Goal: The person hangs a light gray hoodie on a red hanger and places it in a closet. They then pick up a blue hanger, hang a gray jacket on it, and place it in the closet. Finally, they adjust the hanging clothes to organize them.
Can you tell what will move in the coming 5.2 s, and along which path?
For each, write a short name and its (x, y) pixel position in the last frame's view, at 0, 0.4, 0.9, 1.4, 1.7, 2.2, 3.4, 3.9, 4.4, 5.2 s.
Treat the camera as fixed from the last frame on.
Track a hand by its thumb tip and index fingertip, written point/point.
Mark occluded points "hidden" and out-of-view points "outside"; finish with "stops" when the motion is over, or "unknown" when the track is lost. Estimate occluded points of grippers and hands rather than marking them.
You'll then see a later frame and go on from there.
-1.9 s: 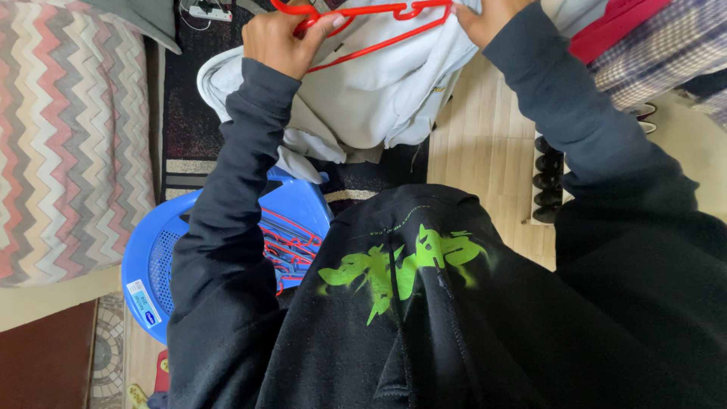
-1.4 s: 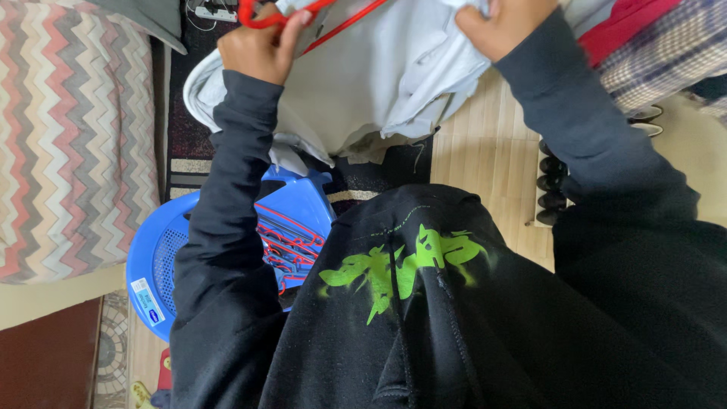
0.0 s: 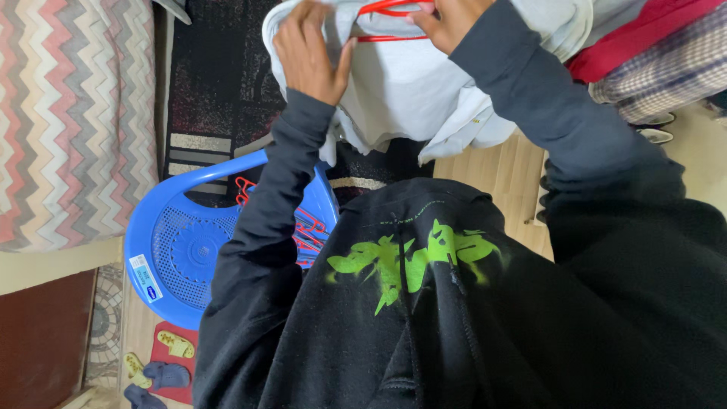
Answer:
light gray hoodie: (409, 80) (417, 78) (421, 78) (414, 82) (412, 85) (416, 72) (430, 79) (414, 76) (403, 67) (425, 59)
red plastic hanger: (398, 20) (411, 29) (425, 31) (439, 33) (442, 40) (448, 21) (455, 21) (406, 26) (379, 2) outside
left hand: (355, 40)/(326, 7) (341, 31)/(335, 23) (332, 43)/(332, 36) (297, 22)/(287, 14) (283, 4)/(288, 15) (293, 44)/(288, 26) (284, 38)/(288, 2) (397, 21)/(385, 8) outside (381, 0)/outside
right hand: (418, 19)/(432, 13) (439, 35)/(449, 27) unknown

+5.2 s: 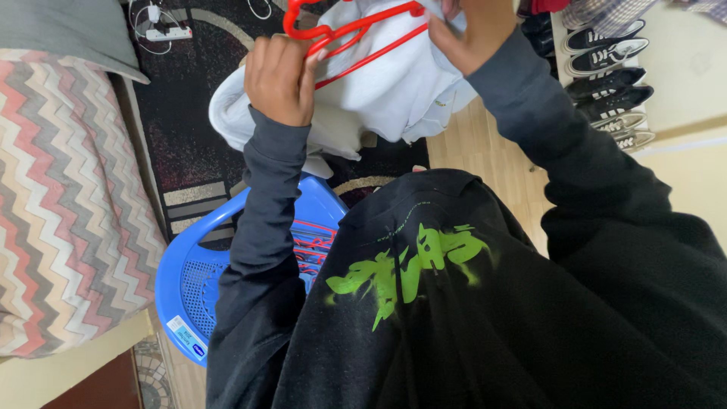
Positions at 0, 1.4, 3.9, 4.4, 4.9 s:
light gray hoodie: (375, 89) (489, 57) outside outside outside
red plastic hanger: (346, 43) outside outside outside outside
left hand: (323, 51)/(307, 49) outside unknown
right hand: (434, 16)/(443, 11) outside unknown

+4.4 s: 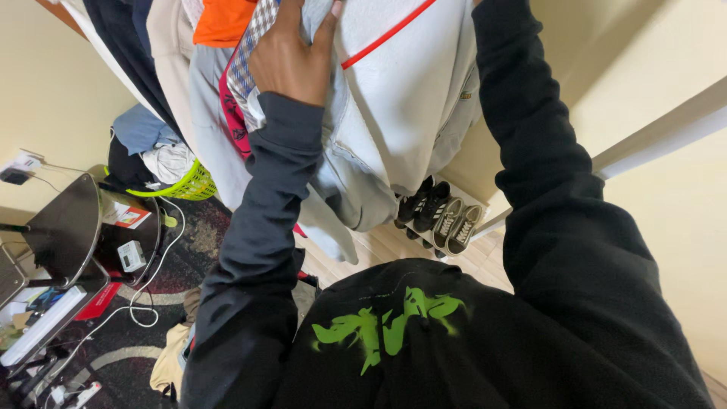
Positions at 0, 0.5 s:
red plastic hanger: (384, 32) (371, 39)
left hand: (335, 8)/outside (333, 24)/(309, 10)

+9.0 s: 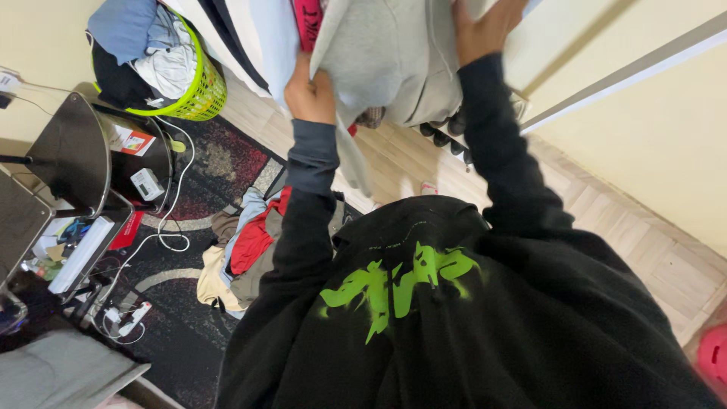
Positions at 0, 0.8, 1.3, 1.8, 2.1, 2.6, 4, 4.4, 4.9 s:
light gray hoodie: (386, 62) (398, 53) (424, 84) (433, 82) (441, 66) (501, 24) stops
plaid shirt: hidden hidden hidden hidden hidden outside (394, 31) (374, 49) (374, 47)
red SPORT jacket: (308, 23) (308, 23) (308, 23) (308, 23) (308, 23) (340, 18) outside stops
left hand: (314, 72)/(315, 55) (346, 105)/(347, 102) (336, 101)/(331, 98) (362, 126)/(357, 125) (372, 121)/(363, 114) (375, 45)/(376, 30) (365, 75)/(354, 46) (310, 100)/(315, 78) (349, 104)/(348, 103)
right hand: (456, 6)/outside (377, 119)/(388, 107) (418, 92)/(411, 82) (411, 112)/(424, 90) (409, 92)/(434, 64) (362, 28)/outside (355, 130)/(354, 116) (385, 99)/(388, 76) (386, 69)/(369, 71)

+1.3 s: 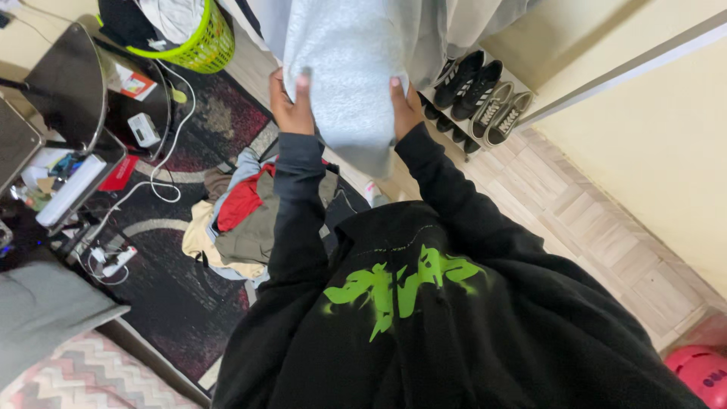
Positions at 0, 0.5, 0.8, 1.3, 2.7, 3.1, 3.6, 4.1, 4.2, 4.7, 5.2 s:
light gray hoodie: (352, 68) (382, 70) (381, 53) (397, 11) stops
plaid shirt: hidden hidden hidden outside outside (318, 21) (324, 17) (338, 23) (337, 13) outside outside
red SPORT jacket: outside outside outside outside outside outside outside outside outside (343, 6) (363, 10)
left hand: (307, 79)/(303, 75) (336, 109)/(333, 108) (344, 104)/(337, 97) (352, 26)/(354, 10) (342, 57)/(333, 24) (284, 74)/(291, 53) (320, 84)/(320, 83) (321, 93)/(311, 78) (326, 94)/(318, 76) (347, 32)/(341, 32) outside
right hand: (394, 81)/(391, 70) (390, 101)/(407, 80) (389, 80)/(416, 55) (333, 5)/outside (329, 112)/(331, 97) (364, 85)/(372, 61) (370, 54)/(355, 54) (384, 39)/(388, 37) (375, 46)/(390, 39) (388, 42)/(407, 22) (442, 48)/(455, 25)

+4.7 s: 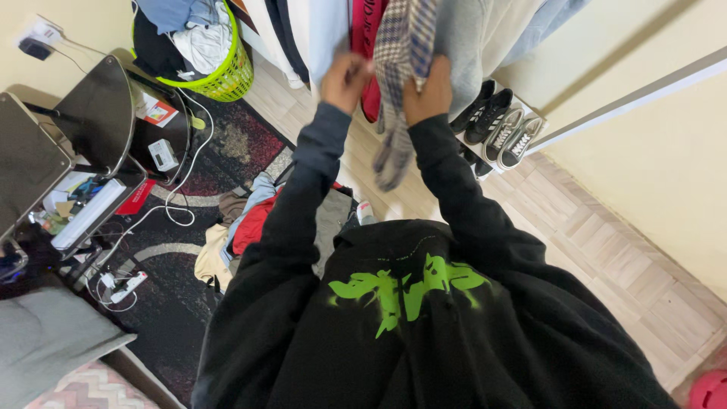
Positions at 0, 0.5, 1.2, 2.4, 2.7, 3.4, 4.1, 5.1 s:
plaid shirt: (403, 62) (432, 57) (382, 35) outside stops
red SPORT jacket: (367, 45) (385, 48) (355, 41) (404, 30) (421, 36) (412, 14) stops
pale blue-gray garment: (328, 34) (328, 34) (328, 34) outside (363, 10) (365, 8) outside outside
navy blue garment: (287, 36) (287, 36) (287, 36) (287, 36) (287, 36) (287, 36) (287, 36) outside
left hand: (371, 69)/(365, 69) (371, 16)/(360, 10) (356, 81)/(342, 74) (374, 20)/outside (333, 23)/(327, 14) (352, 104)/(342, 104) (370, 40)/(362, 21) outside
right hand: (410, 79)/(430, 61) (465, 86)/(478, 66) (367, 103)/(387, 74) (369, 17)/outside (391, 34)/outside (348, 83)/(360, 70) (351, 17)/outside (423, 47)/(445, 20)

